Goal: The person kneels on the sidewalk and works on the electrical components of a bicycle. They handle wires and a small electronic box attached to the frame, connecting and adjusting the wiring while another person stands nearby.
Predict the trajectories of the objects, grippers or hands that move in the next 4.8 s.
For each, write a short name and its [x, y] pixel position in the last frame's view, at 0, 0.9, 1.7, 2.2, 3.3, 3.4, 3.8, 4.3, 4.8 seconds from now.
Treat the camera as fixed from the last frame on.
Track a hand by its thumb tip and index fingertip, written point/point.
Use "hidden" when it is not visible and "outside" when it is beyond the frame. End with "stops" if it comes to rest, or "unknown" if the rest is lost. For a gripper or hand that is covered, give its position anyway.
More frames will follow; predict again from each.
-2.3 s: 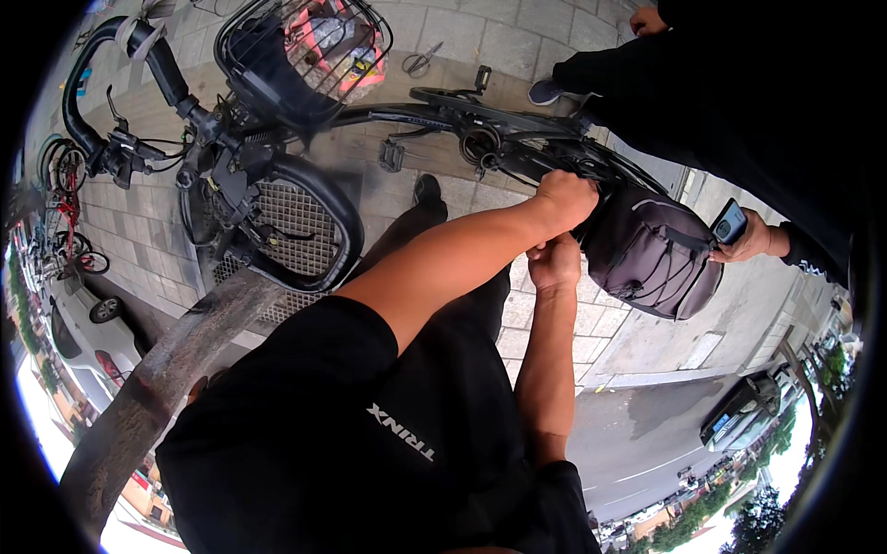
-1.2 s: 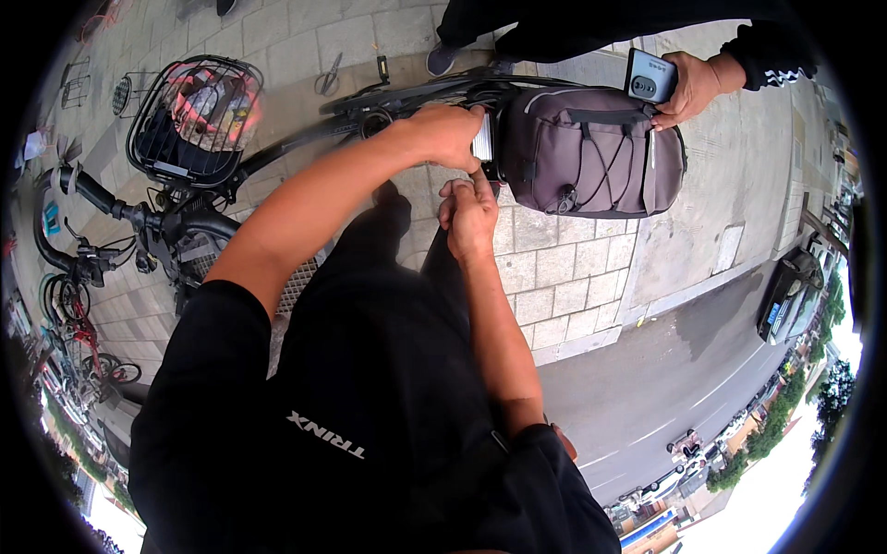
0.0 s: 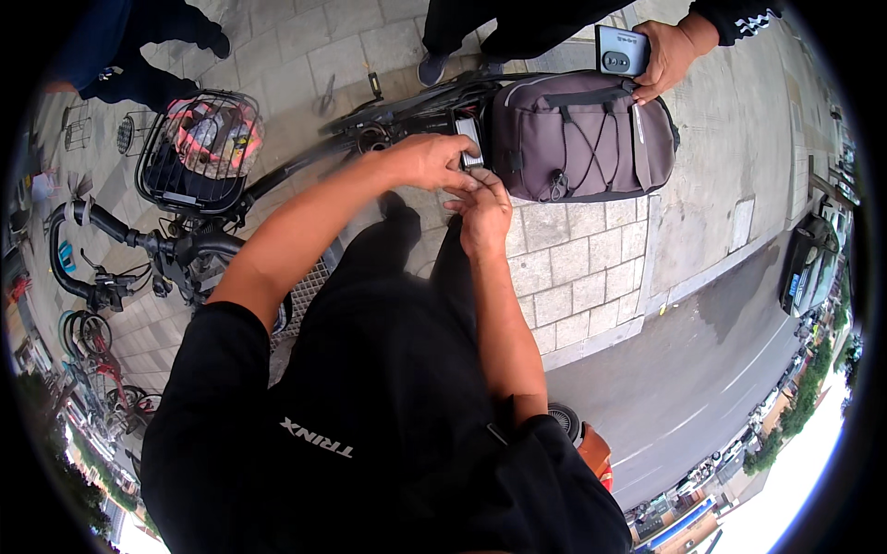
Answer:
silver controller box: [468, 141] [470, 146] [484, 175] [478, 177] [475, 172] [476, 174] [473, 165] [463, 146] [457, 124]
left hand: [471, 193]/[469, 151] [466, 173]/[459, 139] [461, 190]/[459, 175] [445, 140]/[453, 140] [449, 136]/[455, 135] [448, 137]/[454, 136] [451, 134]/[452, 144] [438, 132]/[433, 127] [451, 138]/[473, 114]
right hand: [477, 181]/[472, 170] [486, 169]/[466, 170] [493, 184]/[485, 200] [485, 188]/[479, 197] [484, 185]/[478, 194] [485, 186]/[479, 194] [479, 179]/[473, 193] [450, 163]/[458, 161] [429, 197]/[452, 162]

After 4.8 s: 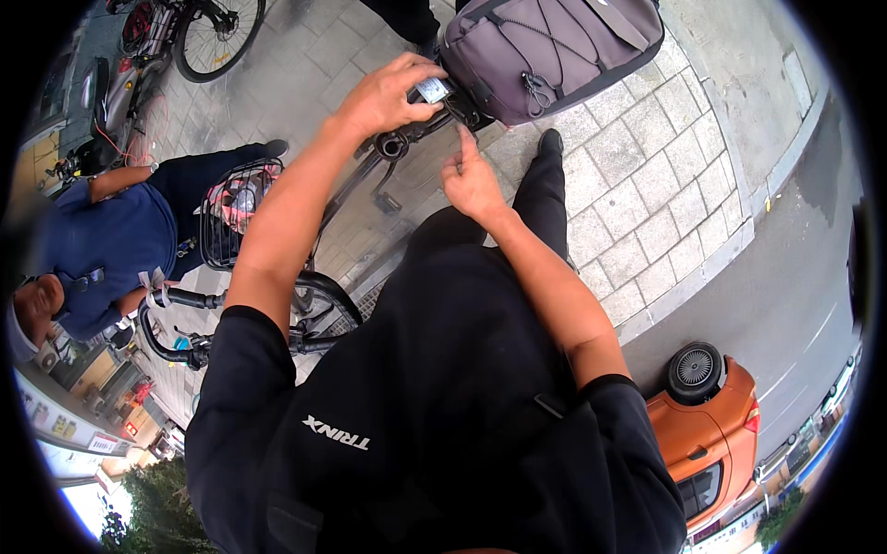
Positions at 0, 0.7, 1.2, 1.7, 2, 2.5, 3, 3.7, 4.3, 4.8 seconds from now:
silver controller box: [432, 91] [439, 86] [436, 86] [435, 88] [433, 85] [429, 87] [430, 87] [466, 114] [469, 110] [471, 106]
black cable with connector: hidden [490, 113] [476, 109] [480, 110] [479, 112] [473, 112] [462, 114] [465, 107] [467, 101] hidden
left hand: [434, 107]/[442, 76] [444, 104]/[452, 71] [440, 108]/[450, 73] [442, 108]/[450, 74] [437, 104]/[445, 71] [434, 105]/[440, 71] [435, 105]/[442, 71] [467, 132]/[454, 94] [489, 136]/[471, 106] [500, 145]/[486, 121]
right hand: [452, 169]/[462, 128] [493, 141]/[500, 127] [472, 120]/[469, 120] [481, 127]/[485, 123] [478, 133]/[476, 137] [486, 123]/[489, 121] [464, 142]/[465, 130] [481, 118]/[480, 107] [479, 111]/[475, 111] [471, 113]/[482, 95]

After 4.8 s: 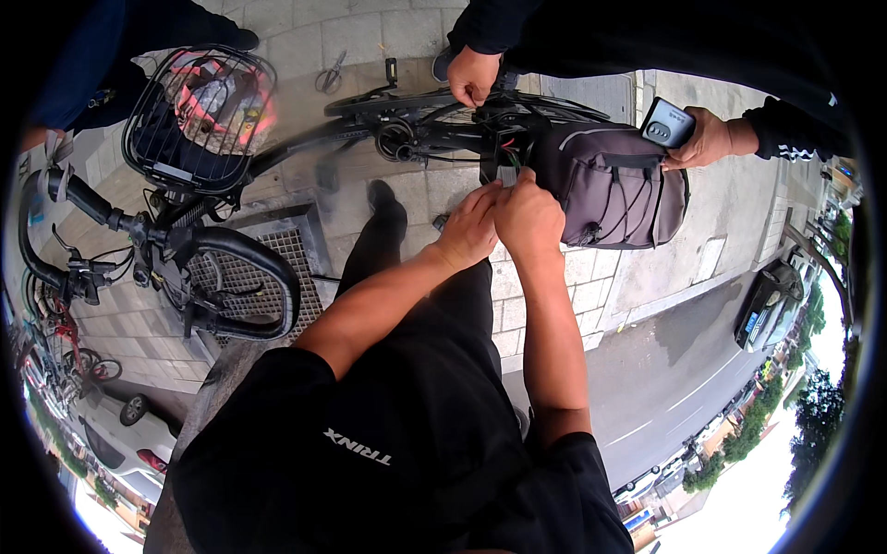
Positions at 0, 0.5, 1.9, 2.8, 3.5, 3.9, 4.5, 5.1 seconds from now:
black cable with connector: hidden hidden hidden [525, 166] [507, 178] [506, 181] [511, 188] [497, 165]
left hand: [501, 219]/[509, 196] [468, 200]/[472, 179] [482, 164]/[493, 153] [477, 189]/[475, 171] [503, 329]/[494, 334] [424, 320]/[414, 298] [410, 282]/[410, 276] [408, 181]/[405, 169]
right hand: [510, 188]/[524, 176] [517, 190]/[522, 172] [527, 197]/[530, 191] [524, 190]/[531, 177] [497, 206]/[513, 175] [507, 216]/[516, 180] [505, 218]/[527, 193] [514, 167]/[523, 154]

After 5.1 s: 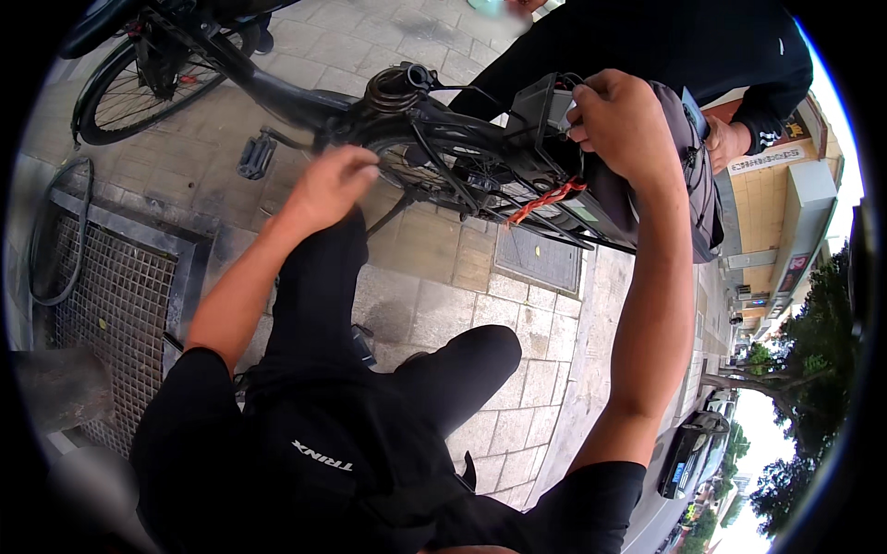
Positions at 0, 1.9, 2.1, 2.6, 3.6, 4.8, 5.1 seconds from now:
silver controller box: [561, 108] [562, 90] [562, 98] [592, 98] [592, 98] [576, 88] [577, 89]
black cable with connector: [546, 111] [543, 55] [543, 61] [551, 32] [529, 31] [550, 29] [561, 32]
left hand: [371, 173]/[372, 161] [542, 97]/[536, 86] [548, 96]/[537, 87] [551, 83]/[545, 86] [544, 83]/[538, 72] [553, 84]/[549, 78] [551, 85]/[547, 82]
right hand: [584, 90]/[582, 99] [551, 22]/[543, 32] [550, 37]/[537, 47] [610, 87]/[612, 92] [624, 134]/[613, 116] [576, 182]/[572, 177] [583, 173]/[581, 166]

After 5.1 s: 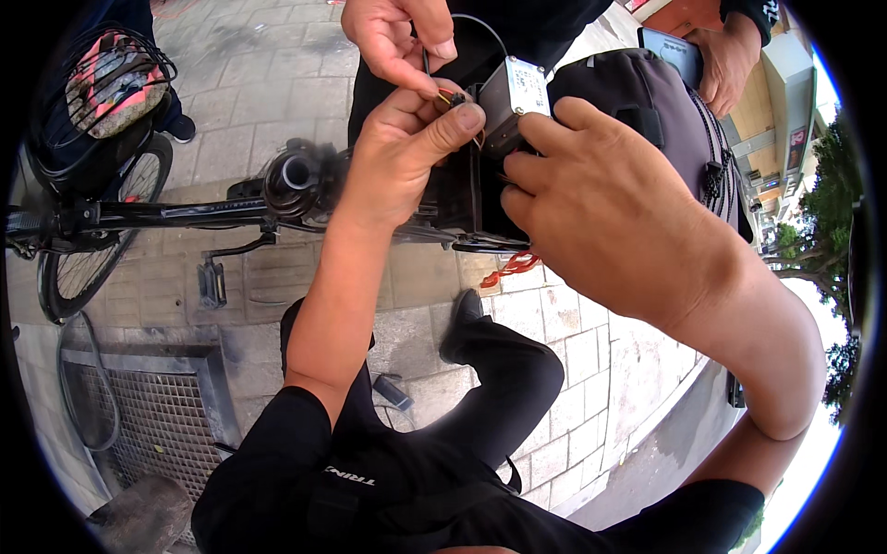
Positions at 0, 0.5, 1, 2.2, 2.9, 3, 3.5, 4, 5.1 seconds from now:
black cable with connector: [460, 18] [467, 25] [484, 40] [459, 22] [456, 28] [453, 31] stops
left hand: [474, 111]/[470, 101] [462, 103]/[457, 89] [462, 96]/[457, 88] [444, 103]/[439, 87] [467, 119]/[473, 110] [466, 121]/[474, 111] [484, 119]/[487, 102] stops
right hand: [556, 228]/[552, 217] [543, 162]/[508, 140] [630, 188]/[603, 143] [465, 280]/[479, 237] [453, 250]/[464, 255] [458, 250]/[469, 253] [492, 230]/[507, 221] [450, 229]/[482, 202] [454, 203]/[478, 181]

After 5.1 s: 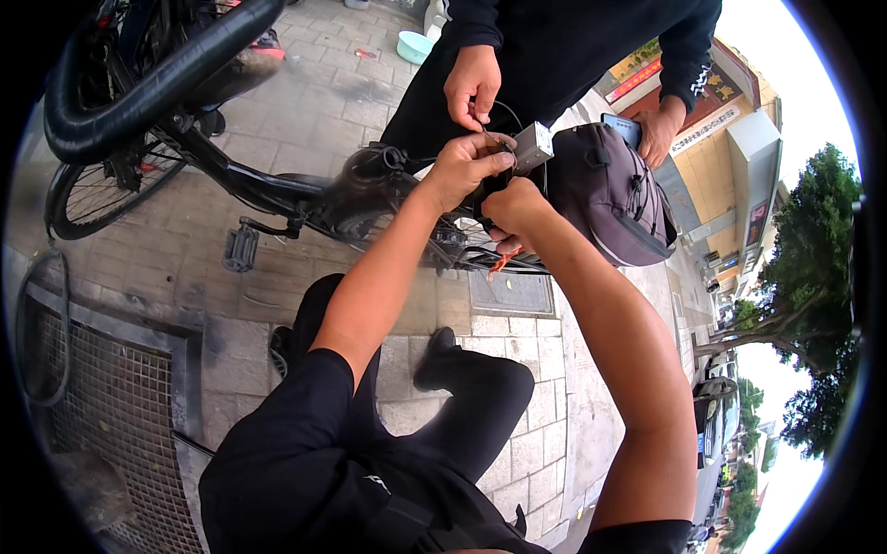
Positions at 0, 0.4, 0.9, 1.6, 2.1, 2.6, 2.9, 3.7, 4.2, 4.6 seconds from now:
black cable with connector: [502, 105] [499, 105] [496, 106] [496, 103] [496, 102] [480, 100] [480, 100] [486, 98] stops
left hand: [512, 161]/[516, 148] [512, 158]/[516, 147] [512, 158]/[515, 146] [511, 153]/[512, 143] [509, 155]/[510, 144] [506, 154]/[508, 143] [504, 155]/[507, 144] [493, 151]/[495, 141] stops
right hand: [482, 210]/[495, 203] [490, 211]/[502, 207] [512, 189]/[518, 200] [527, 173]/[535, 183] [519, 170]/[528, 181] [518, 172]/[527, 184] [524, 169]/[531, 185] [528, 176]/[533, 192] [527, 175]/[529, 186] [527, 175]/[540, 184]

